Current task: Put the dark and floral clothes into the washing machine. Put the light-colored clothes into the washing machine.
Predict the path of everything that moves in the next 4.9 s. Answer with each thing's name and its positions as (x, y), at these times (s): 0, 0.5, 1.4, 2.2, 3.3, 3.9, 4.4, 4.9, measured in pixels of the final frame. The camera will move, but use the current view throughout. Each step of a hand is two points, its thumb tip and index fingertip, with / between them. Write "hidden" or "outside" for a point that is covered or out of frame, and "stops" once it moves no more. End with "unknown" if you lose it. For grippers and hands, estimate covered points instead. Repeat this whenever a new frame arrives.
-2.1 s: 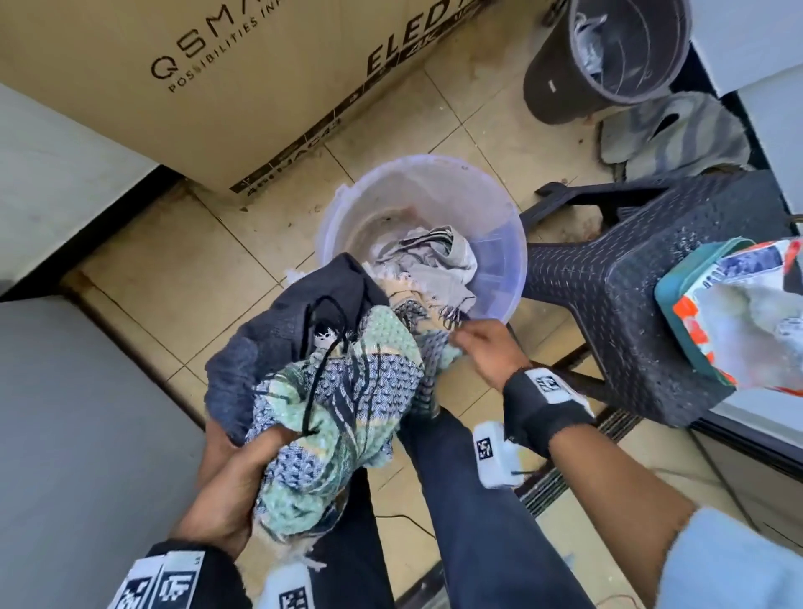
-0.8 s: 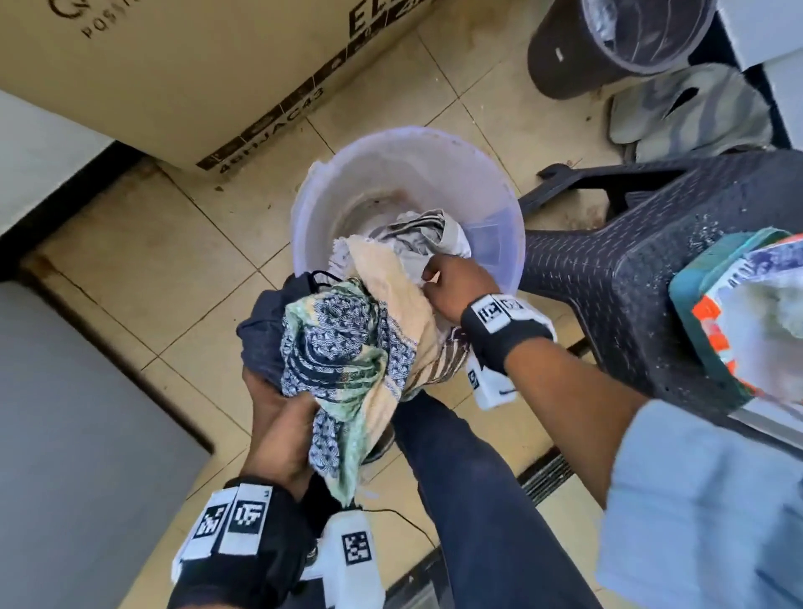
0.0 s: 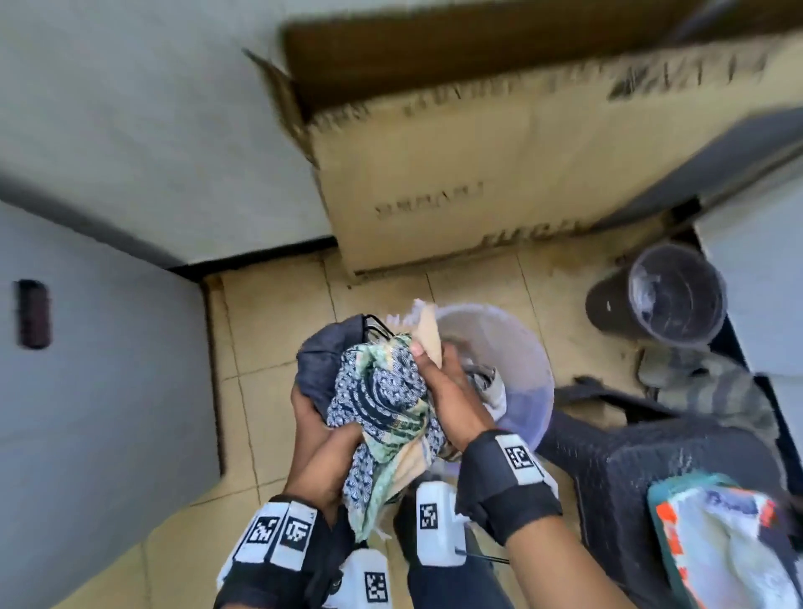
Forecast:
bundle of dark and floral clothes: (374, 396) hidden hidden outside outside outside outside hidden

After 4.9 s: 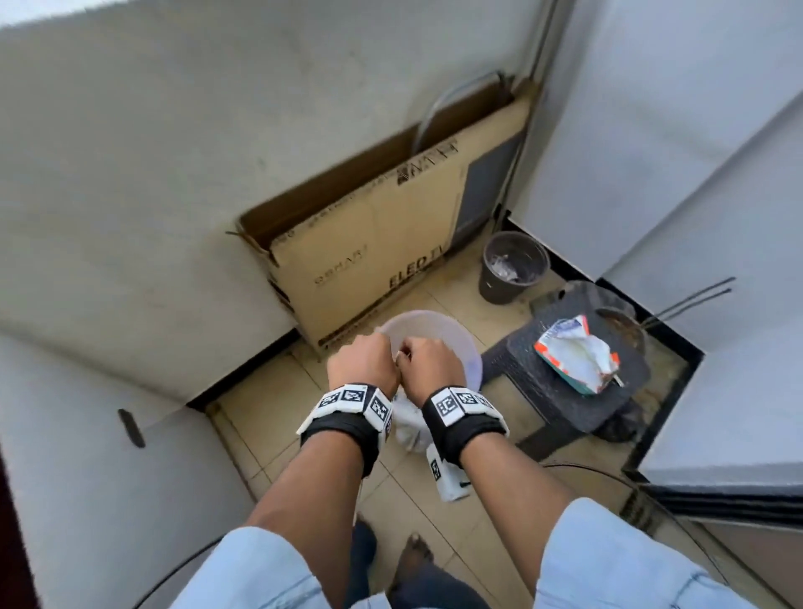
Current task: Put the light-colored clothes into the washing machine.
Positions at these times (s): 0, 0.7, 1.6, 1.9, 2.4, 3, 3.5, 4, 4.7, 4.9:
light grey garment: (412, 424) (412, 424) (426, 418) (422, 394) (427, 412) (390, 444) (400, 429) (387, 435) (365, 447) (358, 450)
left hand: (390, 352)/(383, 353) (424, 357)/(426, 360) (430, 375)/(432, 363) (416, 348)/(415, 321) (426, 335)/(415, 344) (367, 372)/(388, 355) (355, 355)/(356, 340) (382, 359)/(361, 335) unknown
right hand: (403, 353)/(402, 363) (430, 361)/(428, 364) (438, 358)/(437, 353) (435, 341)/(425, 330) (446, 357)/(438, 345) (437, 390)/(434, 347) (432, 345)/(433, 349) (389, 391)/(371, 367) unknown

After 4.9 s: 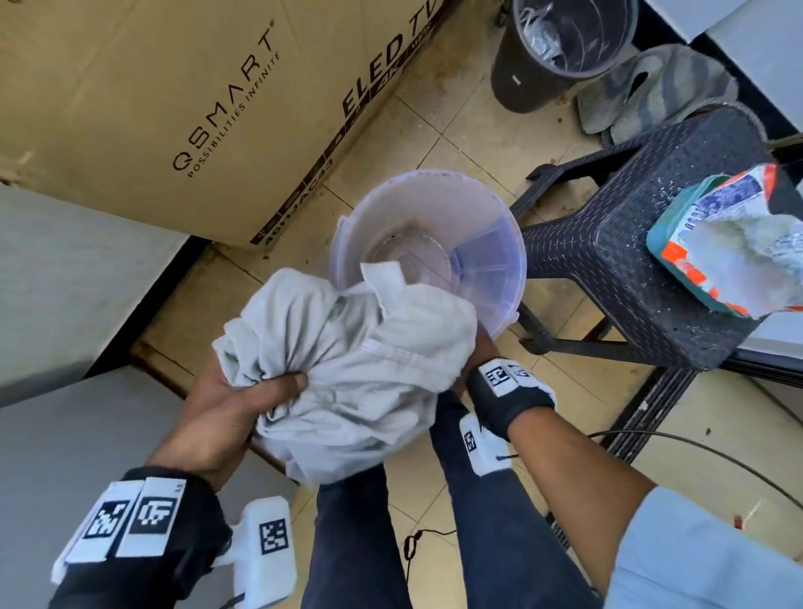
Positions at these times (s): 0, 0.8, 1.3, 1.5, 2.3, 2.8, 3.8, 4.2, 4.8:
light grey garment: (354, 367) (405, 327) (345, 348) (249, 327) hidden hidden outside outside outside
left hand: (310, 389)/(294, 325) (368, 363)/(327, 314) (312, 364)/(329, 356) (196, 349)/(229, 316) unknown
right hand: (434, 337)/(436, 318) (411, 352)/(388, 322) (426, 303)/(407, 297) (410, 256)/(345, 274) unknown

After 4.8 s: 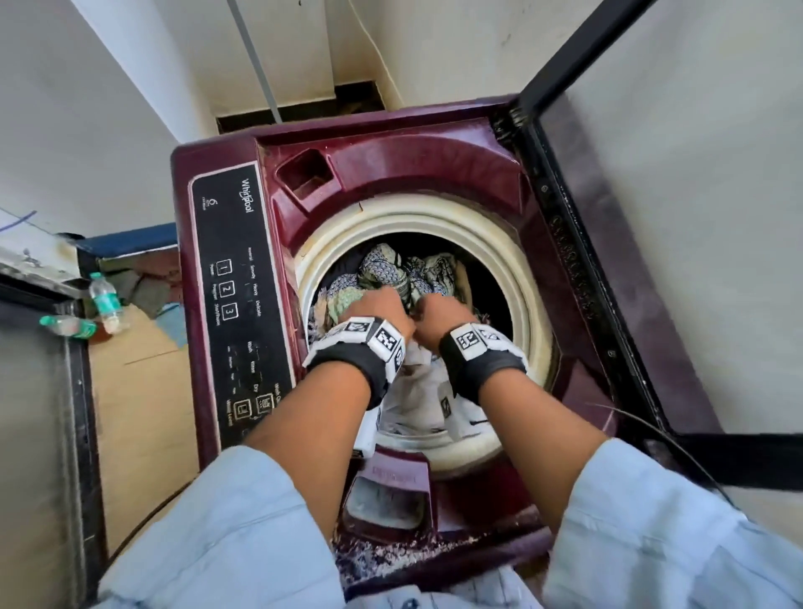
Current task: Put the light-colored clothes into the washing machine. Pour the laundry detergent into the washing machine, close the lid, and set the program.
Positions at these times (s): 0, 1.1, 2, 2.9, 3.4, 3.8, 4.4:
left hand: (404, 320)/(392, 315) outside outside outside outside outside outside
right hand: (409, 327)/(415, 322) outside outside outside outside unknown

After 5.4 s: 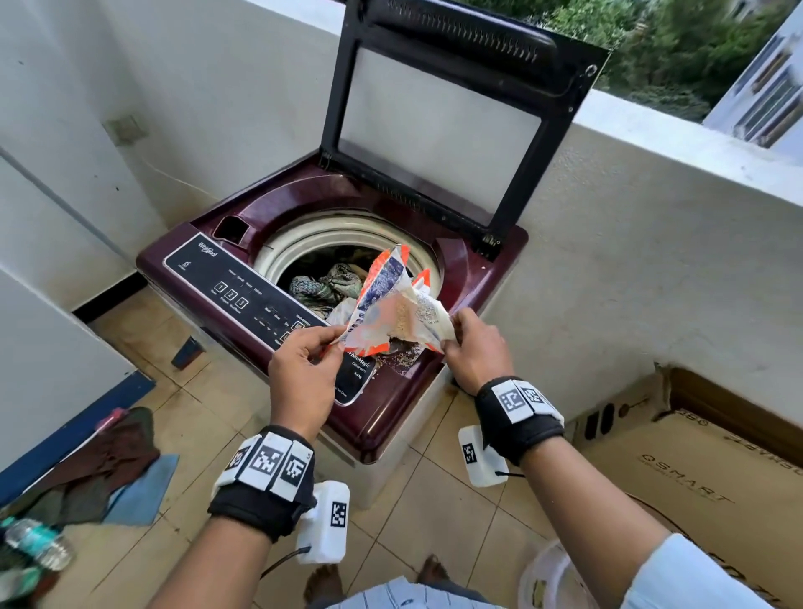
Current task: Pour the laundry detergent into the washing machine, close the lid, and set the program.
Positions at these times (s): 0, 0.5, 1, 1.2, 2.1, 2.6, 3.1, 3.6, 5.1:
white and orange detergent packet: (395, 308) (395, 305) (386, 278) (412, 294) outside outside outside outside hidden
left hand: (341, 342)/(342, 326) (346, 341)/(346, 325) (341, 286)/(344, 270) (367, 268)/(367, 260) outside outside outside outside (260, 244)/(270, 215)
right hand: (445, 341)/(449, 330) (447, 337)/(449, 326) (439, 296)/(439, 273) (473, 288)/(473, 275) outside outside outside outside (281, 247)/(302, 232)

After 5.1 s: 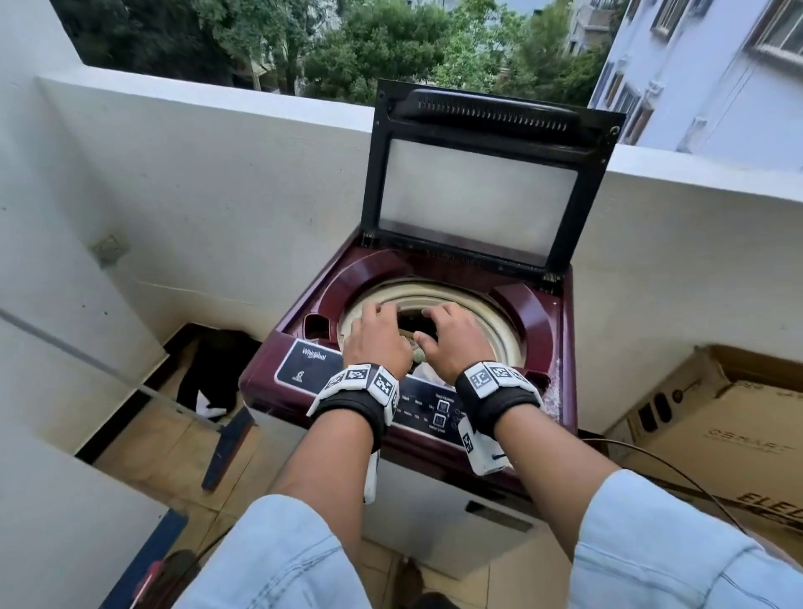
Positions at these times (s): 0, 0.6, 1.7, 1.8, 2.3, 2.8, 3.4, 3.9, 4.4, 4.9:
washing machine lid with glass window: (479, 188) (479, 188) (475, 188) (473, 193) (451, 258) (438, 303) stops
left hand: (402, 336)/(396, 306) (422, 192)/(425, 158) (461, 75)/(444, 97) (458, 83)/(441, 102) (411, 213)/(397, 232) (373, 349)/(382, 342) (326, 384)/(332, 330) (356, 394)/(332, 330) (346, 403)/(327, 340) (360, 397)/(328, 339)
right hand: (417, 334)/(425, 314) (466, 174)/(484, 150) (500, 84)/(510, 108) (495, 92)/(508, 115) (445, 221)/(457, 246) (418, 363)/(425, 366) (494, 385)/(514, 379) (499, 382)/(510, 386) stops

